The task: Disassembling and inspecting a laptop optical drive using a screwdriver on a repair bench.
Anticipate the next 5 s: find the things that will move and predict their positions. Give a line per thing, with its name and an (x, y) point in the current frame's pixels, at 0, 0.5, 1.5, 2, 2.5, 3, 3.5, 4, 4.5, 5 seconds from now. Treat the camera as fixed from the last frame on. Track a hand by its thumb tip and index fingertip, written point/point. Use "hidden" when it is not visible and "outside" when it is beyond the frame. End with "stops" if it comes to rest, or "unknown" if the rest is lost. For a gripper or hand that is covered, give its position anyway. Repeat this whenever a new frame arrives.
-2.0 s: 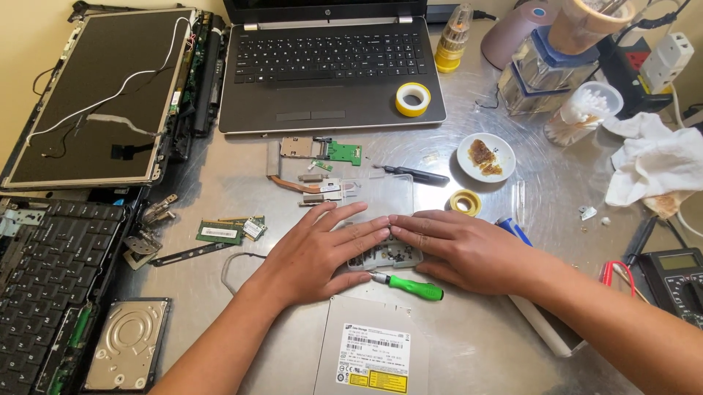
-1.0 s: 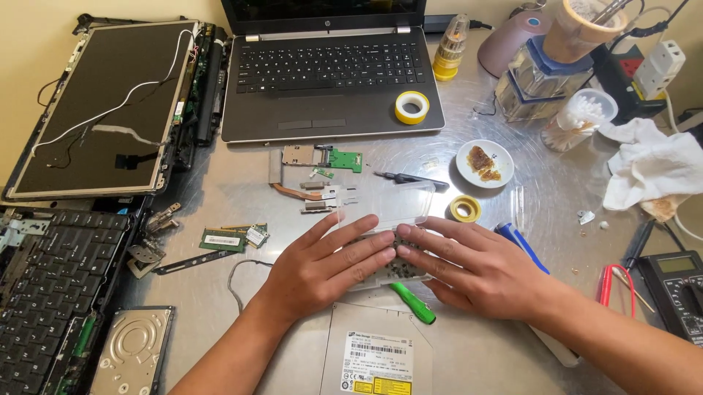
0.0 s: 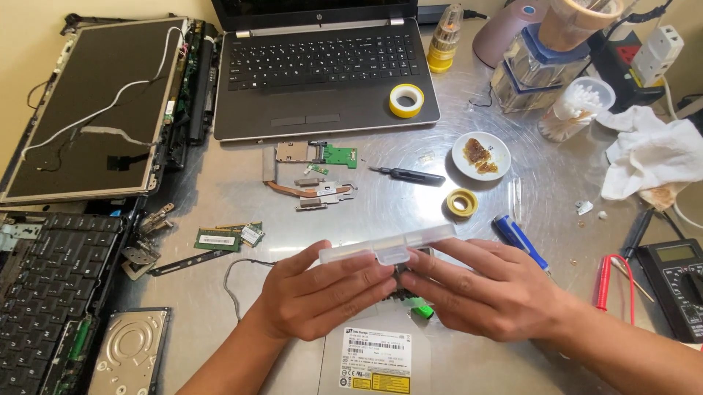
clear plastic screwdriver bit case: (390, 261) (329, 215) (355, 233) (360, 223) (362, 238) (363, 242) (363, 239) (371, 254) (373, 260) (373, 261)
wooden cotton swab: (634, 282) (634, 282) hidden hidden hidden hidden hidden (572, 268) (394, 269) hidden
left hand: (371, 287)/(392, 280) (320, 230)/(339, 225) (341, 244)/(363, 241) (344, 234)/(369, 230) (351, 248)/(371, 246) (355, 263)/(370, 257) (356, 259)/(371, 255) (359, 271)/(373, 268) (364, 274)/(376, 275) (363, 275)/(374, 274)
right hand: (433, 304)/(407, 277) (413, 276)/(401, 247) (554, 230)/(542, 208) (649, 267)/(631, 263) (623, 272)/(629, 278) (598, 276)/(582, 246) (603, 280)/(587, 251) (571, 281)/(609, 253) (409, 280)/(425, 277) (396, 297)/(400, 287)

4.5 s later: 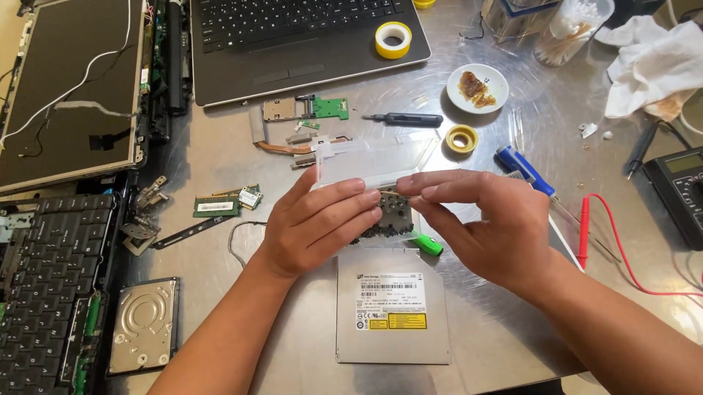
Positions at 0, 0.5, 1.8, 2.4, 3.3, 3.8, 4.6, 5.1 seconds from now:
clear plastic screwdriver bit case: (373, 192) (373, 193) (379, 195) (373, 195) (383, 208) (369, 194) (350, 167) (357, 170)
wooden cotton swab: (395, 194) hidden (398, 197) (399, 212) (421, 200) (434, 193) (439, 167) (439, 167)
left hand: (366, 208)/(378, 206) (365, 209)/(376, 206) (372, 215)/(379, 219) (376, 222)/(376, 230) (344, 230)/(345, 242) (311, 223)/(320, 220) (357, 227)/(323, 182) (362, 220)/(326, 184)
right hand: (412, 203)/(428, 196) (400, 216)/(403, 207) (422, 198)/(423, 209) (412, 237)/(417, 238) (398, 187)/(410, 194) (456, 173)/(469, 173) (408, 216)/(403, 132) (385, 231)/(384, 154)

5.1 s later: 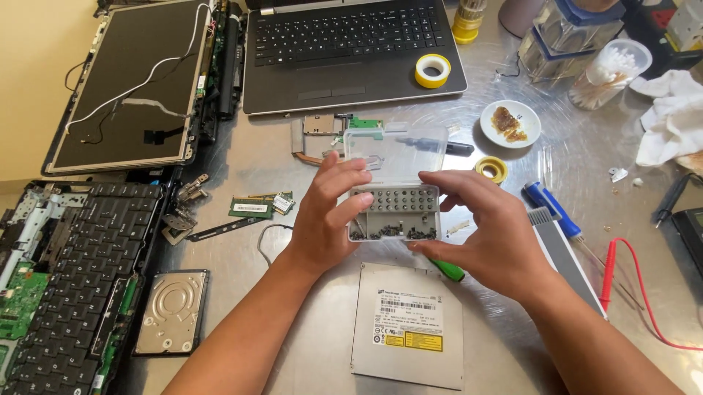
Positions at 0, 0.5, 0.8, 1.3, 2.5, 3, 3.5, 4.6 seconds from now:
clear plastic screwdriver bit case: (394, 188) (378, 179) (333, 207) (327, 237) (320, 219) (327, 190) (339, 197) (343, 197)
left hand: (394, 235)/(366, 198) (314, 190)/(321, 152) (294, 186)/(306, 184) (288, 222)/(290, 218) (279, 205)/(281, 205) (292, 201)/(292, 184) (319, 202)/(315, 189) (313, 200)/(314, 181)
right hand: (414, 248)/(422, 176) (407, 243)/(406, 164) (375, 252)/(357, 186) (388, 216)/(390, 217) (368, 195)/(354, 184) (385, 169)/(369, 152) (341, 209)/(339, 205) (350, 206)/(337, 205)

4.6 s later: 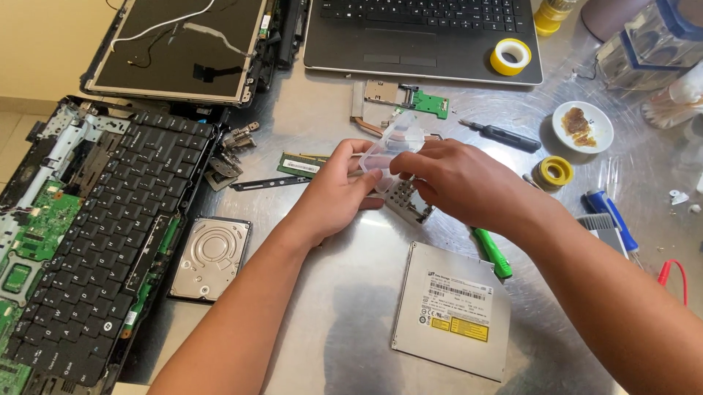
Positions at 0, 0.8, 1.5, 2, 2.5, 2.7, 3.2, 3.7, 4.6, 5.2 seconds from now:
green-handled screwdriver: (490, 249) (490, 249) (490, 249) (488, 240) (486, 217) (475, 248) (483, 262) (484, 275) (695, 164) (624, 158)
silver laptop optical drive: (453, 309) (453, 309) (453, 309) (453, 309) (453, 309) (453, 309) (453, 309) (453, 309) (445, 325) (390, 321)
long metal screwdriver bit: hidden hidden (475, 193) (496, 195) (523, 199) (535, 201) (541, 232) (546, 250) outside (632, 121)
left hand: (379, 170)/(378, 151) (368, 167)/(368, 148) (370, 168)/(374, 149) (369, 161)/(364, 128) (487, 275)/(478, 203) (478, 266)/(483, 229) (481, 283)/(489, 242) (481, 296)/(493, 255) (449, 386)/(498, 295) (416, 324)/(444, 249)
right hand: (417, 182)/(406, 179) (422, 211)/(425, 212) (479, 209)/(487, 182) (470, 219)/(481, 218) (506, 211)/(537, 215) (540, 199)/(538, 193) (562, 229)/(559, 233) (563, 253)/(565, 258) outside/(673, 138) (610, 162)/(598, 173)

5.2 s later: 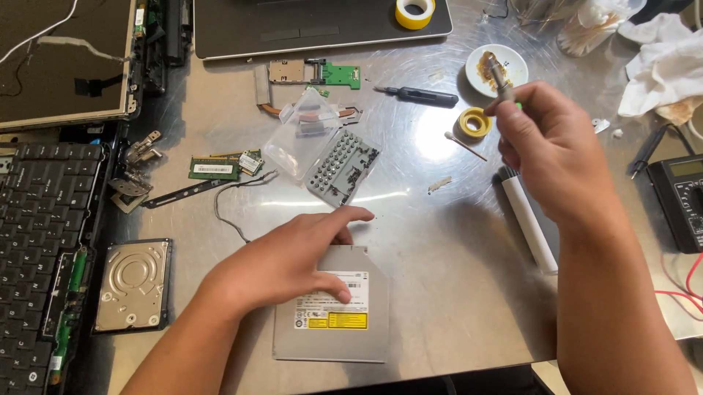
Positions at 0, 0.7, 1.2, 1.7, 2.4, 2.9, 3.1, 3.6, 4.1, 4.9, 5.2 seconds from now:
green-handled screwdriver: (509, 99) (453, 170) (473, 167) (456, 199) (513, 130) (516, 129) (503, 135) (470, 167) (432, 175) (417, 182) (414, 192)
silver laptop optical drive: (332, 304) (398, 247) (421, 257) (421, 294) (408, 217) (399, 212) (388, 199) (408, 259) (385, 279) (383, 284) (384, 286)
long metal screwdriver bit: (491, 61) (434, 141) (449, 139) (438, 178) (523, 86) (528, 75) (508, 82) (450, 130) (415, 155) (389, 209) (384, 214)
left hand: (347, 304)/(369, 223) (370, 232)/(361, 208) (389, 267)/(394, 215) (354, 265)/(406, 274) (357, 223)/(371, 181) (352, 208)/(365, 174) (345, 201)/(354, 167) (352, 219)/(369, 178) (364, 255)/(336, 232) (376, 262)/(373, 220) (377, 262)/(375, 211)
right hand: (501, 105)/(494, 118) (418, 203)/(455, 196) (440, 214)/(477, 189) (431, 248)/(461, 221) (467, 165)/(506, 151) (476, 142)/(508, 140) (464, 154)/(493, 153) (434, 211)/(470, 189) (396, 207)/(432, 194) (419, 195)/(440, 154) (410, 208)/(430, 171)

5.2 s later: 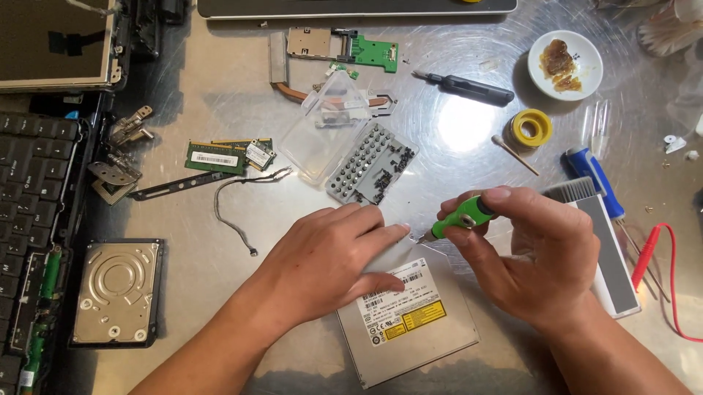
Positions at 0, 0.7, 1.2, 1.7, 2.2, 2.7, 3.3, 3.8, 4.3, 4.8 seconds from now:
green-handled screwdriver: (461, 217) (457, 221) (453, 237) (450, 238) (442, 242) (451, 235) (450, 240) (470, 240) (467, 241) (479, 219)
silver laptop optical drive: (403, 307) (403, 306) (405, 306) (402, 308) (401, 308) (402, 308) (408, 306) (405, 315) (405, 302) (412, 295)
long metal screwdriver bit: (421, 240) (419, 233) (423, 237) (422, 239) (422, 241) (421, 242) (444, 257) (464, 270) (447, 259) (448, 238)
left hand: (401, 287)/(404, 227) (400, 287)/(412, 228) (401, 286)/(409, 229) (398, 289)/(405, 228) (402, 288)/(404, 228) (400, 286)/(408, 229) (407, 280)/(411, 231) (411, 342)/(426, 262) (417, 328)/(406, 249) (425, 316)/(406, 238)
right hand: (452, 235)/(488, 196) (443, 234)/(482, 204) (453, 261)/(473, 227) (453, 266)/(457, 218) (442, 280)/(444, 227) (453, 243)/(479, 223) (465, 260)/(469, 230) (471, 240)/(463, 210) (500, 250)/(473, 231) (472, 225)/(486, 192)

